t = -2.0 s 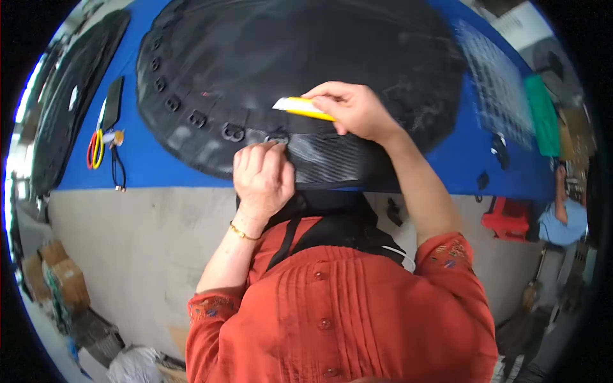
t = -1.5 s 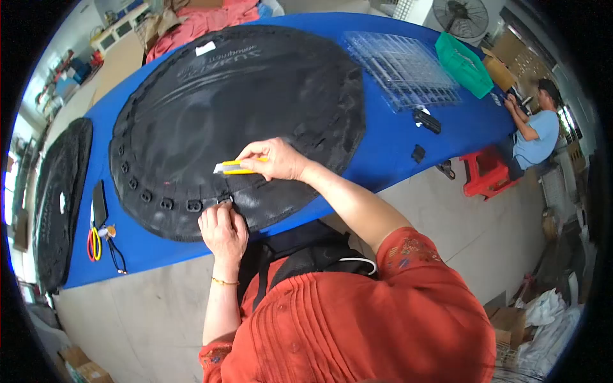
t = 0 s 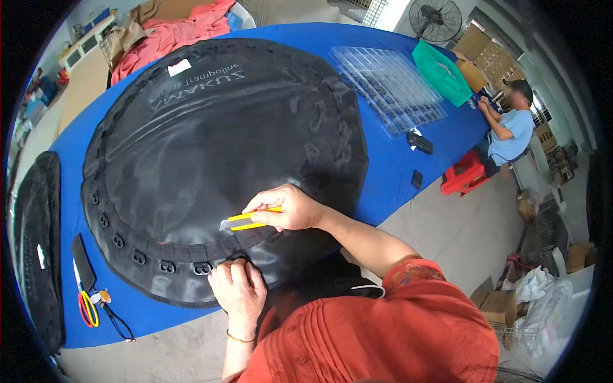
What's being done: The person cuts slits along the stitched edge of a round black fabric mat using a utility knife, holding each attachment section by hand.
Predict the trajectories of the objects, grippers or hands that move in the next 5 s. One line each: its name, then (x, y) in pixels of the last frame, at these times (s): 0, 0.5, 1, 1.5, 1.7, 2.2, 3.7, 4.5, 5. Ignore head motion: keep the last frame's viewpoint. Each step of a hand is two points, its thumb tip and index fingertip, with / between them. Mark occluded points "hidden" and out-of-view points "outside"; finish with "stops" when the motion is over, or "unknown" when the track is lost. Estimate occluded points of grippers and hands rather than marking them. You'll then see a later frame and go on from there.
yellow utility knife: (255, 219) (255, 219) (254, 221) (253, 221) (256, 221) (262, 237) (246, 238) (246, 242) (251, 240)
right hand: (252, 219)/(245, 214) (253, 221)/(247, 216) (253, 225)/(245, 217) (256, 222)/(247, 216) (259, 226)/(251, 216) (265, 242)/(255, 231) (254, 239)/(240, 232) (255, 244)/(240, 236) (259, 245)/(246, 235)

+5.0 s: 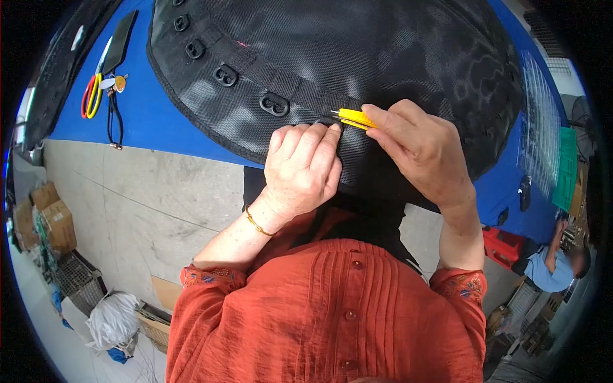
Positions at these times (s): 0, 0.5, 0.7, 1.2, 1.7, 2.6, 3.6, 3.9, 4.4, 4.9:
yellow utility knife: (369, 121) (368, 119) (367, 117) (364, 116) (361, 116) (358, 117) (377, 124) (416, 92) stops
right hand: (372, 135)/(369, 111) (372, 130)/(370, 108) (370, 129)/(366, 106) (373, 127)/(364, 104) (369, 127)/(361, 103) (366, 130)/(360, 106) (380, 136)/(379, 116) (418, 99)/(421, 83) (462, 86)/(471, 70) (569, 289)/(567, 289)

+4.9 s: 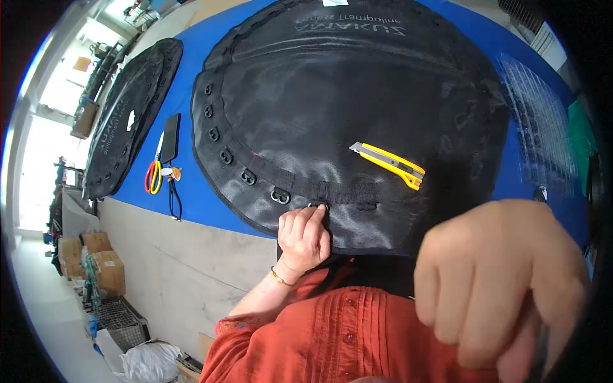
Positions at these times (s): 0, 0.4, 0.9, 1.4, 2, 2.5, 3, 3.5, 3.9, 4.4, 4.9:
right hand: (545, 293)/(536, 294) (543, 319)/(535, 331) outside unknown

